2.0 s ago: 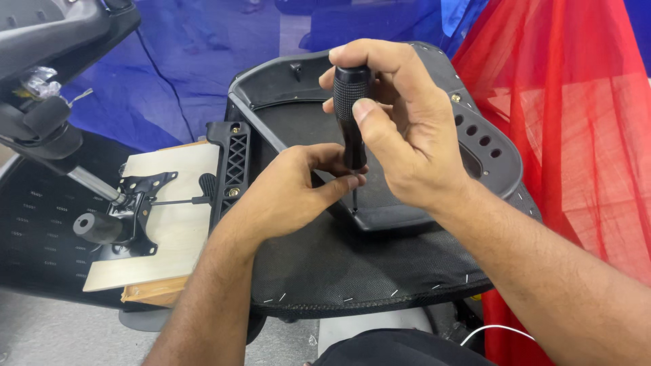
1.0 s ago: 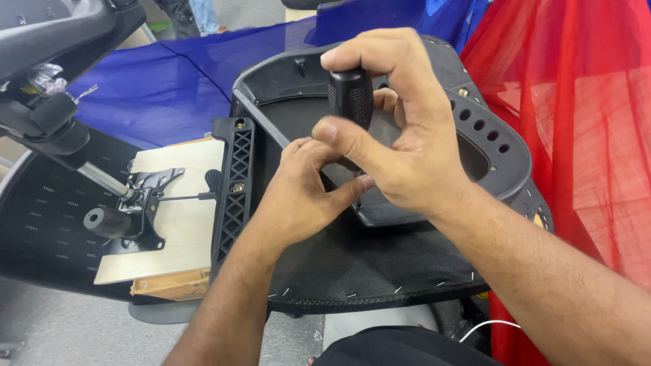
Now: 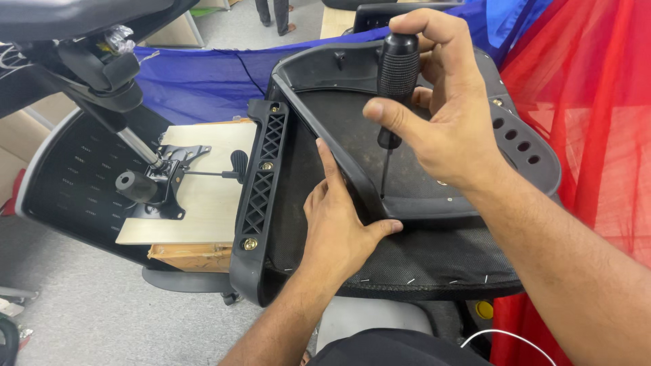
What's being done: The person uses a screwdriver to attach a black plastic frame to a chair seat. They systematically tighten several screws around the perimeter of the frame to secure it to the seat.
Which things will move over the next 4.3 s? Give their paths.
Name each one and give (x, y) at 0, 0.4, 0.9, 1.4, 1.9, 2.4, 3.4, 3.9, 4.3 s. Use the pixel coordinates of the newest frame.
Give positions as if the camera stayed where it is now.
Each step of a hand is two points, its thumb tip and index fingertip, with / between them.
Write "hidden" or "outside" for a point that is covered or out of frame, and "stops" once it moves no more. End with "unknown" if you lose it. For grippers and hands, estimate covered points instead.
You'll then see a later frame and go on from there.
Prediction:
black-handled screwdriver: (393, 107) (400, 111) (402, 110) (407, 105) (400, 108) (412, 96) (451, 85) (420, 91) (401, 98)
left hand: (399, 228)/(313, 146) (398, 230)/(313, 152) (399, 232)/(312, 153) (400, 232)/(313, 152) (400, 231)/(313, 152) (400, 232)/(313, 151) (384, 207)/(348, 179) stops
right hand: (366, 111)/(398, 28) (392, 102)/(406, 31) (402, 99)/(421, 25) (393, 104)/(437, 22) (380, 118)/(429, 26) (392, 103)/(448, 17) (441, 74)/(505, 8) (398, 92)/(457, 18) (379, 106)/(427, 25)

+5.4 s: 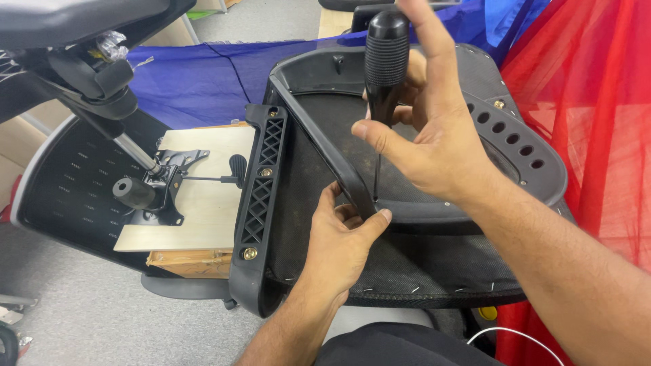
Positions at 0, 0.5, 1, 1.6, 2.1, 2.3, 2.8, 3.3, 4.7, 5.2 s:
black-handled screwdriver: (382, 97) (396, 96) (396, 92) (394, 92) (404, 94) (400, 89) (437, 65) (471, 48) (561, 74) (491, 92)
black plastic armrest frame: (415, 216) (414, 216) (413, 215) (413, 214) (413, 214) (412, 214) (413, 217) (413, 220) (413, 220) (455, 215)
small silver screw: (375, 201) (375, 201) (375, 200) (374, 199) (371, 200) (372, 199) (399, 160) (396, 150) (388, 142) (388, 142)
left hand: (386, 214)/(348, 184) (385, 213)/(346, 184) (385, 213)/(344, 182) (385, 212)/(347, 183) (385, 212)/(347, 181) (384, 210)/(347, 181) (384, 212)/(351, 186) (395, 149)/(393, 126) (397, 94)/(390, 84) (476, 236)/(445, 179)
right hand: (358, 132)/(415, 12) (368, 124)/(385, 46) (380, 111)/(416, 20) (373, 140)/(366, 97) (375, 142)/(369, 110) (387, 133)/(377, 87) (422, 81)/(418, 39) (465, 46)/(464, 10) (541, 76)/(533, 60) (477, 112)/(472, 77)

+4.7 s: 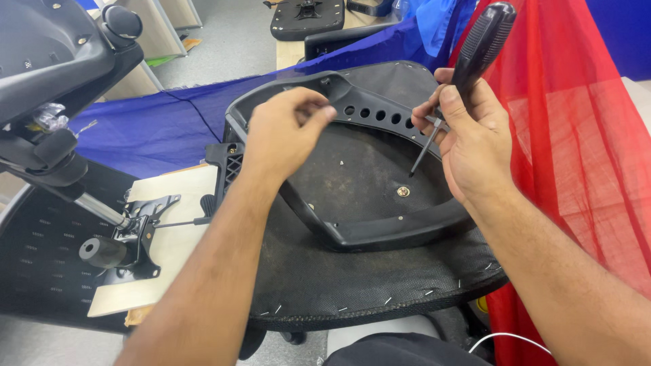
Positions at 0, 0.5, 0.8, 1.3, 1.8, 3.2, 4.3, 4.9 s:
black-handled screwdriver: (462, 83) (400, 112) (400, 122) (397, 128) (395, 128) (385, 129) (399, 131) (393, 131)
black plastic armrest frame: (374, 232) (408, 222) (413, 221) (410, 223) (411, 222) (411, 226) stops
left hand: (330, 121)/(323, 112) (422, 241)/(387, 192) (424, 241)/(392, 221) (425, 239)/(390, 223) (424, 235)/(391, 221) (400, 216)/(388, 216) (402, 204)/(403, 198) (405, 200)/(390, 202)
right hand: (445, 88)/(438, 74) (392, 131)/(383, 101) (390, 144)/(383, 115) (382, 155)/(381, 125) (376, 160)/(387, 131) (364, 154)/(389, 76) (362, 140)/(389, 57) (363, 143)/(368, 79)

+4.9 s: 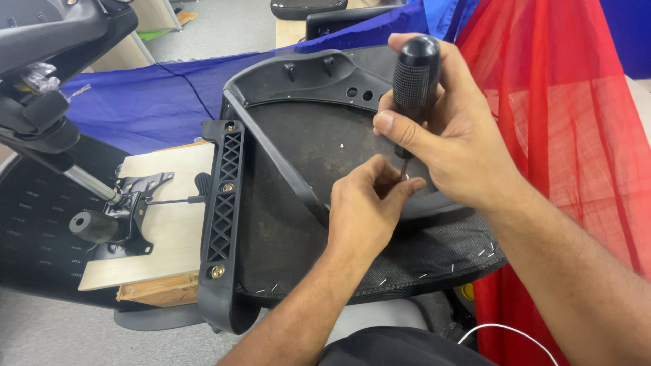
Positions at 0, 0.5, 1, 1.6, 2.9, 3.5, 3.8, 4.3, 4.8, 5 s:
black-handled screwdriver: (411, 110) (407, 104) (393, 108) (394, 115) (394, 114) (394, 108) (403, 103) (407, 108) (402, 109) (413, 107)
left hand: (415, 183)/(399, 185) (413, 175)/(405, 165) (416, 176)/(399, 176) (409, 177)/(405, 179) (414, 179)/(402, 188) (413, 173)/(401, 179) (406, 173)/(410, 167) (415, 177)/(400, 179) stops
right hand: (382, 118)/(391, 50) (382, 120)/(383, 58) (377, 134)/(377, 73) (374, 143)/(369, 89) (374, 140)/(368, 91) (398, 123)/(388, 79) (404, 120)/(409, 56) (389, 131)/(396, 82) (385, 130)/(389, 86) (388, 129)/(392, 67)

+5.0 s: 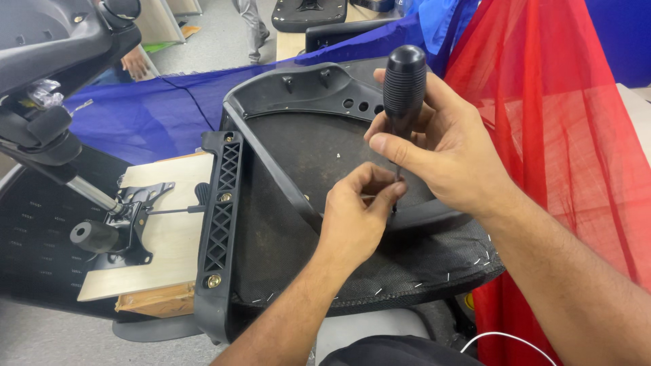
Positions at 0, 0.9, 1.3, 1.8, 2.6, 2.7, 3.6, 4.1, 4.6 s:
black-handled screwdriver: (401, 120) (391, 122) (400, 113) (407, 114) (408, 111) (397, 117) (397, 120) (401, 120) (410, 105)
left hand: (402, 186)/(396, 188) (427, 238)/(382, 212) stops
right hand: (377, 142)/(379, 84) (374, 150)/(364, 94) (389, 133)/(406, 50) (384, 129)/(415, 50) (407, 108)/(406, 58) (404, 111)/(401, 62) (422, 93)/(404, 68) (428, 85)/(399, 65) (406, 98)/(416, 63)

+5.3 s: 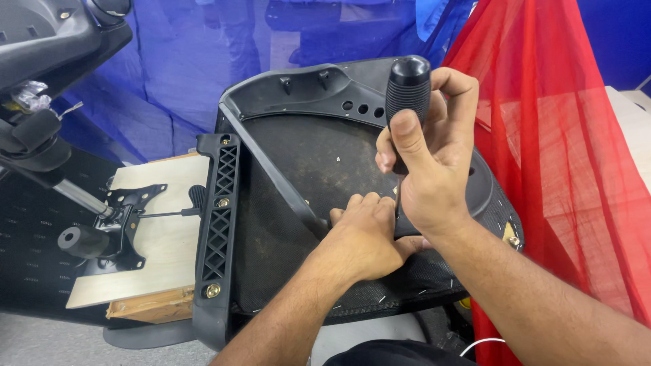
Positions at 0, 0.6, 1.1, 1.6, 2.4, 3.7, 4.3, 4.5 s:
black-handled screwdriver: (405, 122) (417, 124) (422, 114) (407, 125) (418, 115) (401, 128) (408, 118) (408, 122)
right hand: (421, 118)/(406, 91) (462, 97)/(410, 85) (427, 113)/(423, 90) (432, 109)/(400, 101) (426, 114)/(415, 95) (419, 125)/(388, 102) (407, 132)/(404, 103) (433, 116)/(390, 97)

